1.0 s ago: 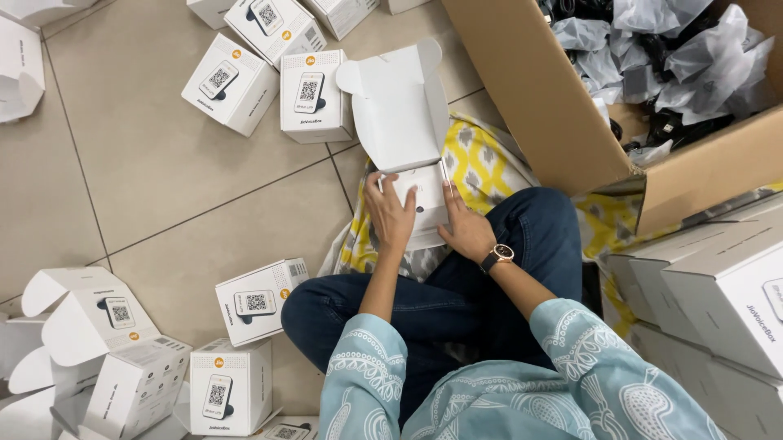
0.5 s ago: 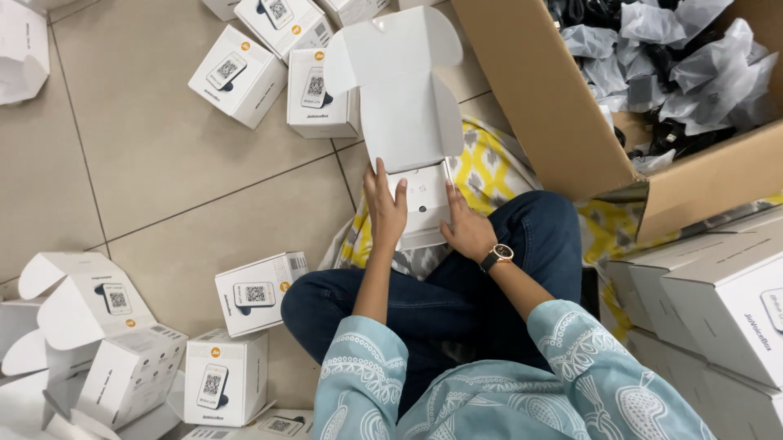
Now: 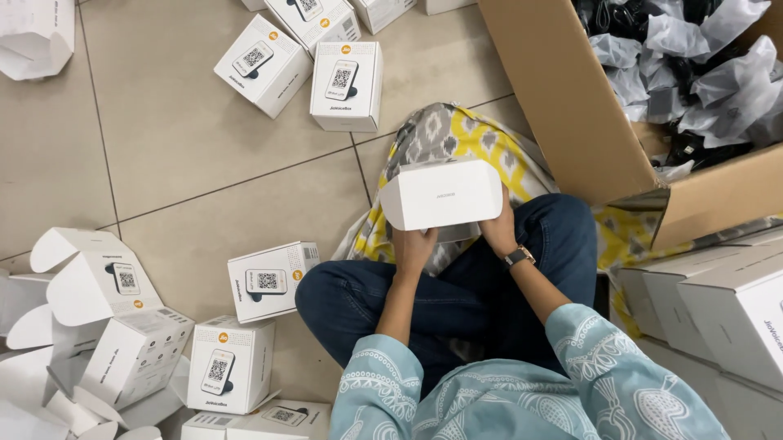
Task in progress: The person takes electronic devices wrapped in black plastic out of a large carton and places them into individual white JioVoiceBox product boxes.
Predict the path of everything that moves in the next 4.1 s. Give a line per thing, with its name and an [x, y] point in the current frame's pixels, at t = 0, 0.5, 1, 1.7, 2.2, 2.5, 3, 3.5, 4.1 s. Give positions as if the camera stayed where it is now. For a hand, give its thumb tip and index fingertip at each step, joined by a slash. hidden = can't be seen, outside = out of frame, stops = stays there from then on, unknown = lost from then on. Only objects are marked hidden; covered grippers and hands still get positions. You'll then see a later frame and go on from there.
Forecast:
left hand: [437, 220]/[423, 207] [434, 225]/[426, 220] [437, 223]/[424, 209] [457, 266]/[440, 236] [435, 214]/[403, 181] [437, 222]/[389, 191] [437, 218]/[399, 210] stops
right hand: [476, 206]/[488, 188] [478, 213]/[481, 213] [476, 221]/[477, 219] [462, 253]/[468, 237] [457, 199]/[468, 164] [449, 214]/[462, 196] [454, 207]/[465, 206] [454, 207]/[467, 209] [451, 213]/[470, 192]

